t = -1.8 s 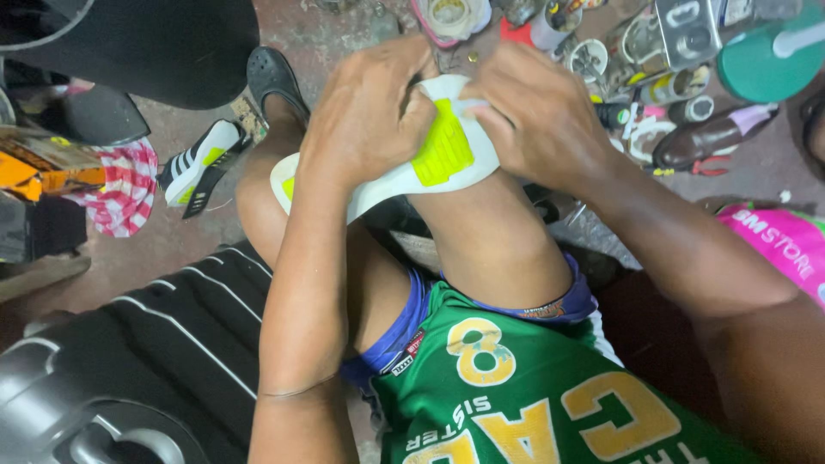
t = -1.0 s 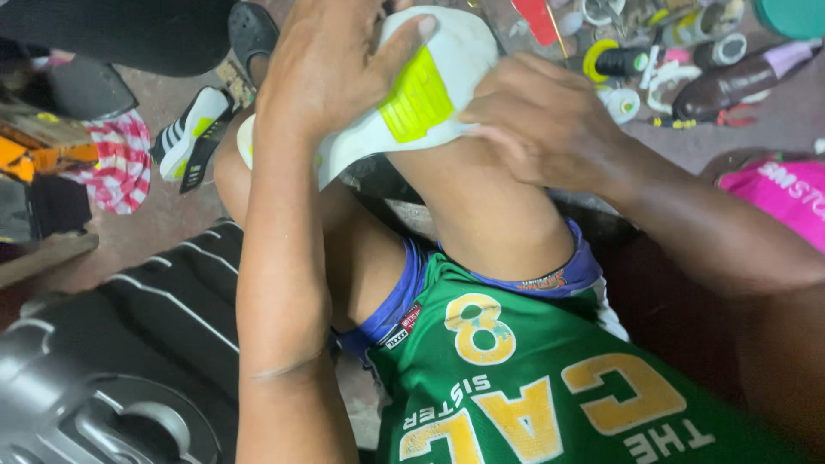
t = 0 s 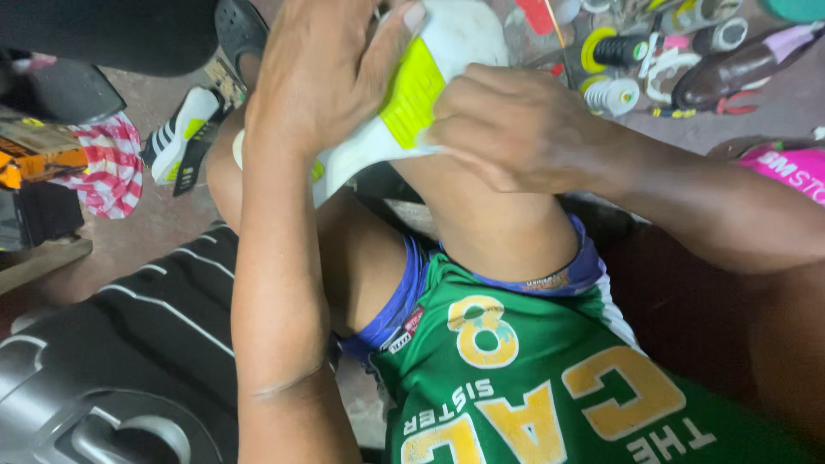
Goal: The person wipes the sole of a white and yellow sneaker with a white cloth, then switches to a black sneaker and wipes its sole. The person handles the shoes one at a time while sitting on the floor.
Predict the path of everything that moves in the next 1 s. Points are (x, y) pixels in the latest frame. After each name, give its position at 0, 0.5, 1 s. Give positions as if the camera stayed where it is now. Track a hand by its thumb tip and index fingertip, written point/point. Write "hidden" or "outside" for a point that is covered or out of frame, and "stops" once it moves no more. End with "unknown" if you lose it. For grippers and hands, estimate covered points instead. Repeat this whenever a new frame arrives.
small white cloth: (427, 142) (463, 128) (431, 92)
left hand: (412, 20)/(389, 9) (376, 48)/(385, 14) (383, 24)/(389, 14)
right hand: (450, 143)/(443, 131) (468, 121)/(462, 107) (437, 89)/(445, 78)

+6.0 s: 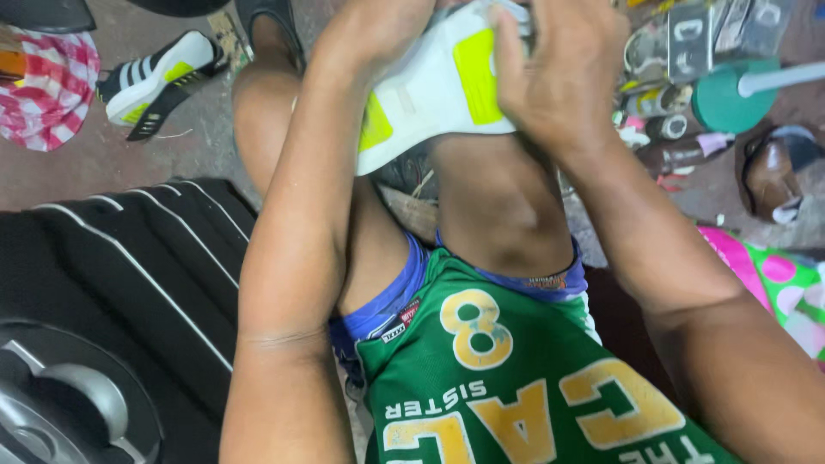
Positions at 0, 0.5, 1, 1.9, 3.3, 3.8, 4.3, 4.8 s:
black sneaker with white and yellow sole: (423, 90) (416, 93) (426, 91) (436, 112) (409, 111) (423, 111) stops
small white cloth: (511, 13) (504, 83) (463, 130) (516, 91) (435, 54) (515, 134) (534, 89) (480, 53)
left hand: outside/(440, 9) (466, 16)/(447, 18) outside (456, 49)/(457, 35) (473, 147)/(408, 47) (475, 174)/(442, 27) (467, 195)/(426, 39) (475, 173)/(433, 45)
right hand: (493, 14)/outside (507, 78)/(509, 69) (478, 145)/(471, 127) (512, 90)/(518, 78) (442, 67)/(448, 45) (507, 125)/(511, 113) (527, 90)/(540, 73) (480, 76)/(494, 55)

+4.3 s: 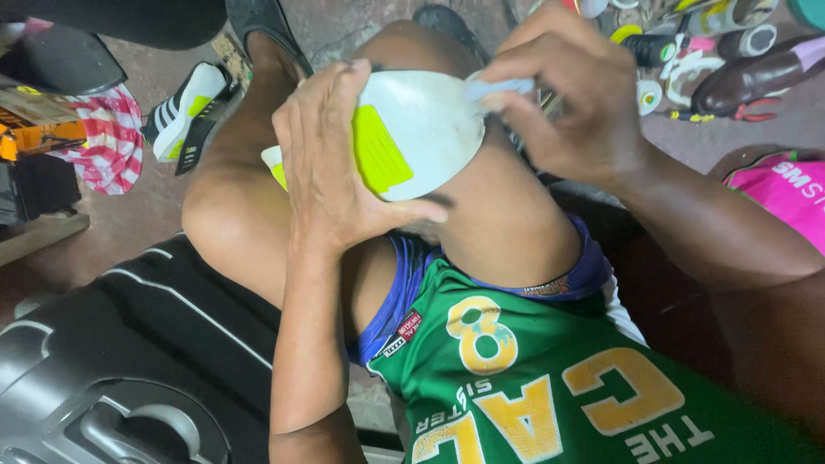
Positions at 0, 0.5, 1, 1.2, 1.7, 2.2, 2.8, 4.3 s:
black sneaker with white and yellow sole: (376, 144) (373, 147) (371, 148) (371, 142) (369, 146) (369, 145) (369, 151) (354, 84)
small white cloth: (492, 90) (424, 64) (416, 83) (458, 155) (425, 97) (416, 61) (478, 123) outside
left hand: (448, 214)/(355, 74) (453, 188)/(363, 78) (450, 184)/(362, 71) (439, 185)/(357, 74) (443, 179)/(354, 70) (442, 183)/(356, 71) (438, 192)/(361, 82) (399, 121)/(298, 33)
right hand: (486, 92)/(493, 73) (432, 86)/(438, 63) (426, 95)/(439, 76) (458, 162)/(456, 145) (420, 108)/(428, 92) (418, 73)/(409, 60) (465, 125)/(466, 119) outside

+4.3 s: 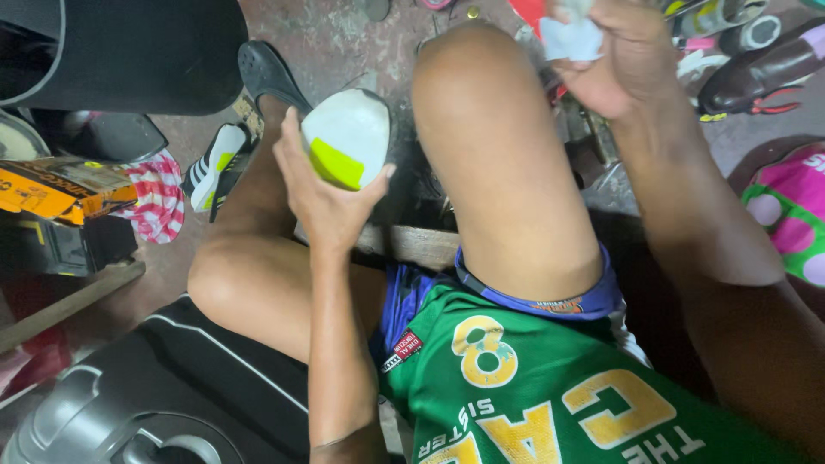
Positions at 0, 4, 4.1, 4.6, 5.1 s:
black sneaker with white and yellow sole: (343, 144) (406, 65) (406, 65) (406, 83) outside
small white cloth: (570, 34) (495, 39) (503, 37) (568, 55) (665, 12)
right hand: (592, 5)/(582, 9) (502, 30)/(498, 26) (510, 28)/(505, 27) (576, 41)/(571, 37) (683, 9)/outside

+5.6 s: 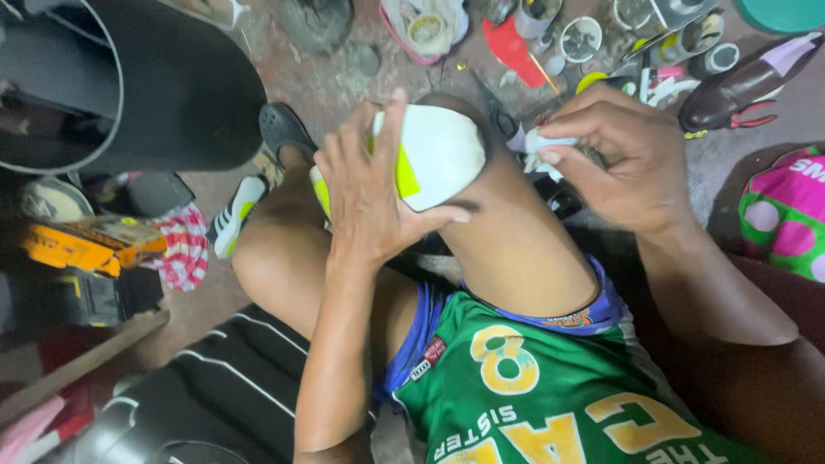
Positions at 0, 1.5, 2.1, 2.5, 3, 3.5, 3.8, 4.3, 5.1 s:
black sneaker with white and yellow sole: (410, 161) (382, 208) (362, 217) (374, 208) (376, 202) (380, 200) (375, 197) (389, 194) (393, 196)
small white cloth: (545, 148) (400, 158) (429, 160) (432, 175) (435, 212) (434, 172) (434, 147) (461, 143) (467, 197)
left hand: (475, 220)/(396, 97) (486, 229)/(365, 130) (475, 238)/(394, 126) (441, 250)/(373, 134) (442, 237)/(380, 123) (450, 221)/(384, 119) (456, 233)/(391, 128) (459, 237)/(398, 134) (460, 244)/(405, 133)
right hand: (545, 155)/(548, 136) (419, 167)/(422, 160) (440, 174)/(433, 156) (439, 174)/(438, 167) (443, 195)/(434, 190) (423, 190)/(412, 176) (444, 168)/(443, 161) (454, 149)/(454, 140) (470, 196)/(467, 189)

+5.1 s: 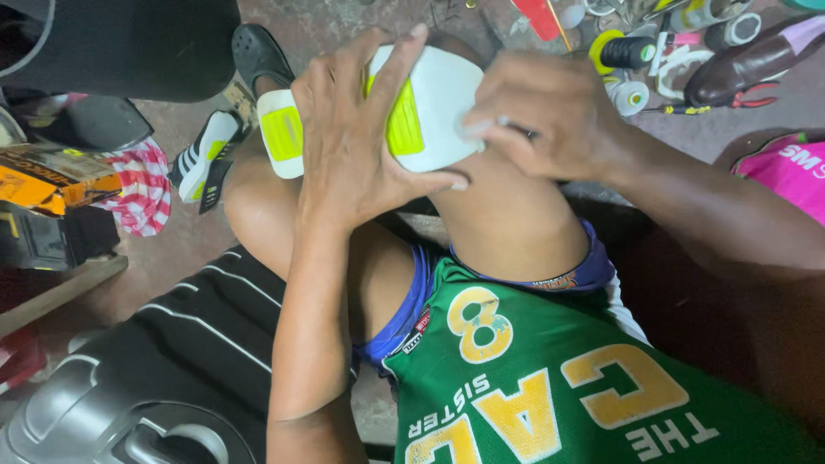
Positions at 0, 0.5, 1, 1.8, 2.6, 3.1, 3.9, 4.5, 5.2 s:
small white cloth: (474, 128) (476, 119) (438, 68) (463, 107) (478, 124) (455, 138) (459, 119) (447, 96) (442, 90)
left hand: (459, 186)/(407, 35) (457, 160)/(386, 32) (459, 164)/(391, 36) (457, 168)/(386, 39) (458, 183)/(394, 52) (458, 179)/(387, 47) (445, 165)/(387, 54) (437, 175)/(381, 66) (434, 178)/(372, 68)
right hand: (477, 127)/(476, 117) (472, 107)/(473, 96) (451, 100)/(448, 88) (467, 117)/(463, 90) (476, 114)/(472, 101) (456, 136)/(453, 127) (457, 115)/(460, 96) (448, 106)/(456, 99) (436, 78)/(437, 65)

